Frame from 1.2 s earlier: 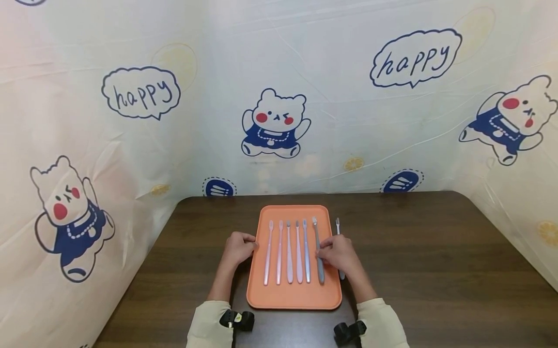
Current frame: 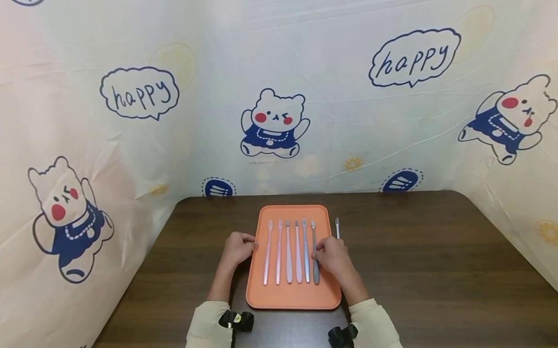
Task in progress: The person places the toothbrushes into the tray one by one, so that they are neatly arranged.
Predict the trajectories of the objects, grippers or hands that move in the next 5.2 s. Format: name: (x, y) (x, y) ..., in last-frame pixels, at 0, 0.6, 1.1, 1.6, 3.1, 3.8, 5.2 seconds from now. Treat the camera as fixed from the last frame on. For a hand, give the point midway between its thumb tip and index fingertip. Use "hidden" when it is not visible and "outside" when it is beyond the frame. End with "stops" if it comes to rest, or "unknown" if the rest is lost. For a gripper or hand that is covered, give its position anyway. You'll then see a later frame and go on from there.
right hand: (305, 254) (311, 246) (321, 243) (330, 243) (338, 253) (340, 252) (328, 247)

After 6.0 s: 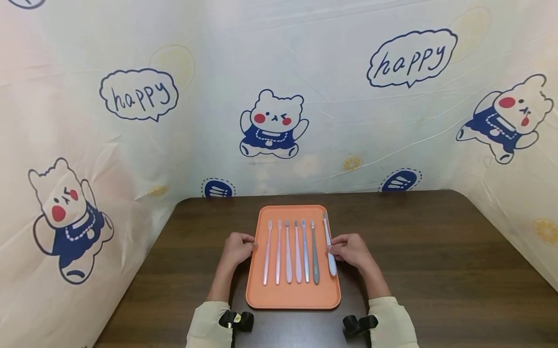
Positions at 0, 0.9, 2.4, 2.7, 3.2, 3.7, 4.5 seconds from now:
right hand: (321, 247) (318, 248) (314, 259) stops

